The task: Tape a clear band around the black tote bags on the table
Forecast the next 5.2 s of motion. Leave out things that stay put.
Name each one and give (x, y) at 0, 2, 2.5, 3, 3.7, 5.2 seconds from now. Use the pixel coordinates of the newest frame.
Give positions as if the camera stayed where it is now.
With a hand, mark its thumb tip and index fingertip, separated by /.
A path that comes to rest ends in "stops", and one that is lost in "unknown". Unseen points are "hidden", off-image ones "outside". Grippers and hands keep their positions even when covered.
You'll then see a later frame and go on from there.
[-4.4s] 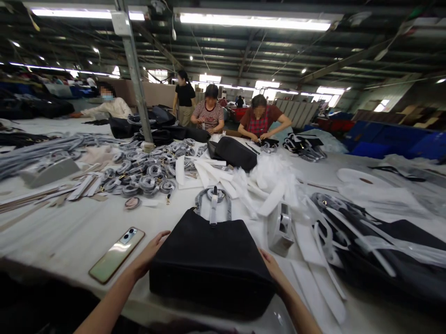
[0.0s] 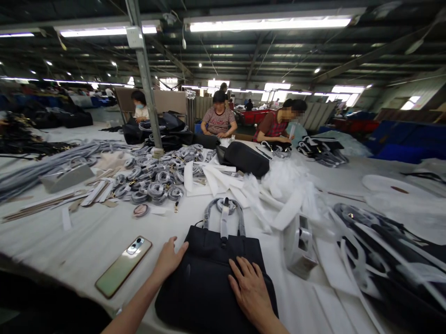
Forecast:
black tote bag: (216, 278) (232, 237) (232, 237) (225, 255) (215, 281) (218, 291)
translucent plastic band: hidden (320, 204) (336, 136) (251, 202) (197, 254) outside
right hand: (233, 276)/(229, 260) (315, 206)/(318, 206) (332, 176)/(324, 182) (286, 214)/(288, 227) (242, 256)/(234, 247) outside

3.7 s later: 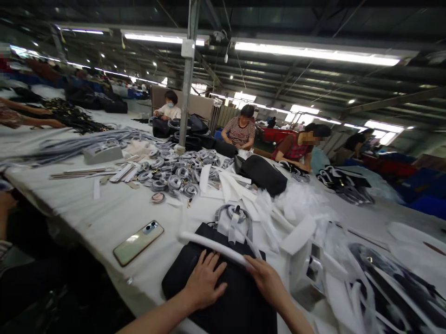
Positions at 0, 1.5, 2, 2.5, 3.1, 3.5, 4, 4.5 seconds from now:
black tote bag: (220, 283) (219, 294) (221, 292) (219, 287) (222, 286) (220, 290) (216, 293) (217, 293)
translucent plastic band: (217, 248) outside outside outside outside outside outside hidden
left hand: (226, 286)/(227, 263) (229, 280)/(215, 269) (231, 280)/(216, 269) (233, 277)/(216, 270) (223, 260)/(218, 263) (228, 272)/(215, 271) (216, 280)/(212, 272) (219, 279)/(212, 271)
right hand: (251, 265)/(244, 255) outside (240, 281)/(246, 276) (241, 271)/(246, 279) (224, 256)/(229, 243) (222, 273)/(231, 273) (254, 300)/(261, 299) (269, 290)/(264, 293)

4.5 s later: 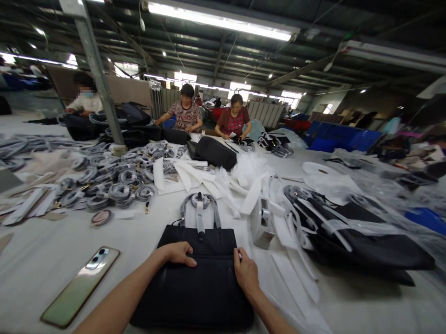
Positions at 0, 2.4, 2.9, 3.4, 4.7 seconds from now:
black tote bag: (196, 277) (219, 222) (210, 267) (203, 282) (207, 266)
left hand: (194, 264)/(187, 261) (228, 200)/(230, 187) (211, 256)/(217, 243) (213, 265)/(218, 251) (158, 237)/(157, 241)

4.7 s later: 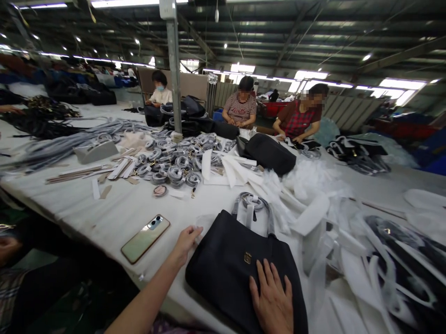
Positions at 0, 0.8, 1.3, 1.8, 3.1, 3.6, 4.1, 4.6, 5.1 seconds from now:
translucent plastic band: (199, 232) (166, 221) (180, 231) stops
left hand: (203, 227)/(201, 231) (123, 191)/(136, 198) (205, 235)/(208, 228) unknown

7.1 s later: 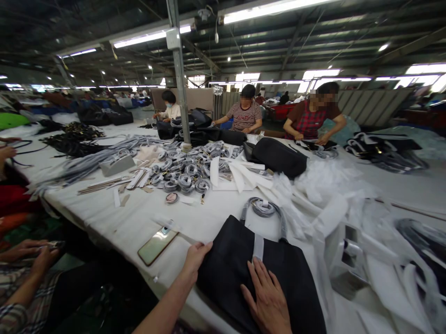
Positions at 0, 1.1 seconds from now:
left hand: (211, 241)/(209, 245) (147, 206)/(155, 206)

